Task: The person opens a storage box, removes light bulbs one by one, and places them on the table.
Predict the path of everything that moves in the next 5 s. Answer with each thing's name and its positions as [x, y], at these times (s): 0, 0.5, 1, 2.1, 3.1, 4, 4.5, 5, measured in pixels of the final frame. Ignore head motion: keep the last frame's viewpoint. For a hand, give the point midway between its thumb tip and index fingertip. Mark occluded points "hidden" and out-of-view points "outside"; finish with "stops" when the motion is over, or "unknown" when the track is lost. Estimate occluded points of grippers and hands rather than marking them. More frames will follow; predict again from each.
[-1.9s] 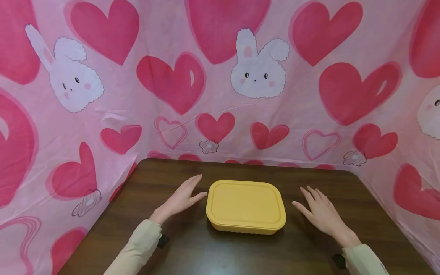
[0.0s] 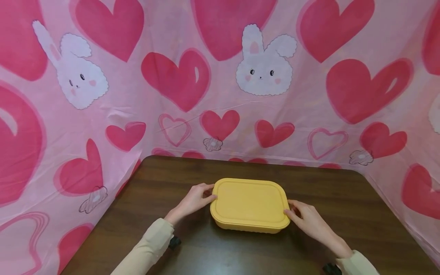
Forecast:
yellow plastic box lid: [250, 202] [250, 202] [250, 200] [228, 192] [187, 192] [159, 197] [158, 203] [161, 205]
left hand: [216, 194] [216, 194] [216, 194] [194, 184] [152, 184] [124, 192] [124, 196] [128, 199]
right hand: [285, 210] [285, 209] [286, 206] [264, 202] [219, 208] [190, 208] [187, 212] [190, 214]

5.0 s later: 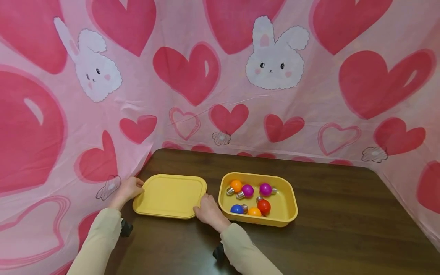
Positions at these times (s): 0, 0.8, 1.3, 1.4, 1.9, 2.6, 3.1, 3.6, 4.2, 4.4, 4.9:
left hand: [140, 190] [141, 192] [141, 194] [141, 194] [152, 185] [181, 180] [205, 187] [220, 195] [226, 197] unknown
right hand: [198, 206] [199, 209] [199, 211] [199, 211] [195, 215] [210, 212] [238, 204] [261, 202] [268, 197] [269, 194] [267, 193]

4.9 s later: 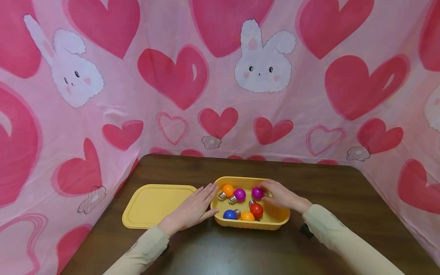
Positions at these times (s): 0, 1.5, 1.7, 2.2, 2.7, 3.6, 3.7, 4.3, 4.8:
purple light bulb: [258, 193] [259, 198] [261, 196] [274, 190] [290, 190] [307, 200] stops
right hand: [259, 196] [258, 202] [260, 199] [273, 194] [290, 192] [309, 201] [310, 201] stops

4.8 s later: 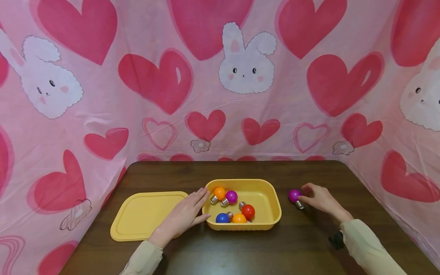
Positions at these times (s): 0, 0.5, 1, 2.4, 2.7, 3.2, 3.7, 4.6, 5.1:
right hand: [302, 196] [298, 199] [293, 202] [296, 200] [296, 199] [298, 197] [298, 193] [280, 189] [260, 200]

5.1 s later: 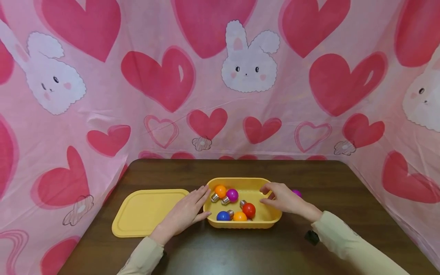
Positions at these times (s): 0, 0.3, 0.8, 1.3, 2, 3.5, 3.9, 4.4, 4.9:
red light bulb: [248, 209] [248, 209] [248, 209] [248, 209] [256, 206] [291, 195] [301, 197] [310, 200] [312, 203]
right hand: [261, 200] [255, 203] [249, 211] [248, 214] [255, 211] [292, 198] [303, 200] [312, 202] [315, 206]

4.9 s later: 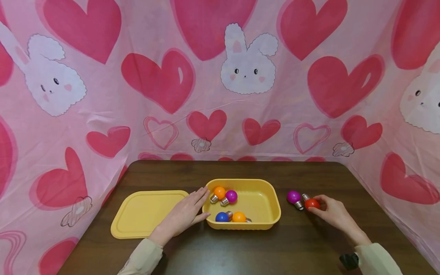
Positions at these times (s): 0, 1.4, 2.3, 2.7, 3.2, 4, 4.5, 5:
right hand: [314, 207] [313, 208] [312, 208] [312, 209] [312, 207] [307, 196] [288, 194] [269, 201]

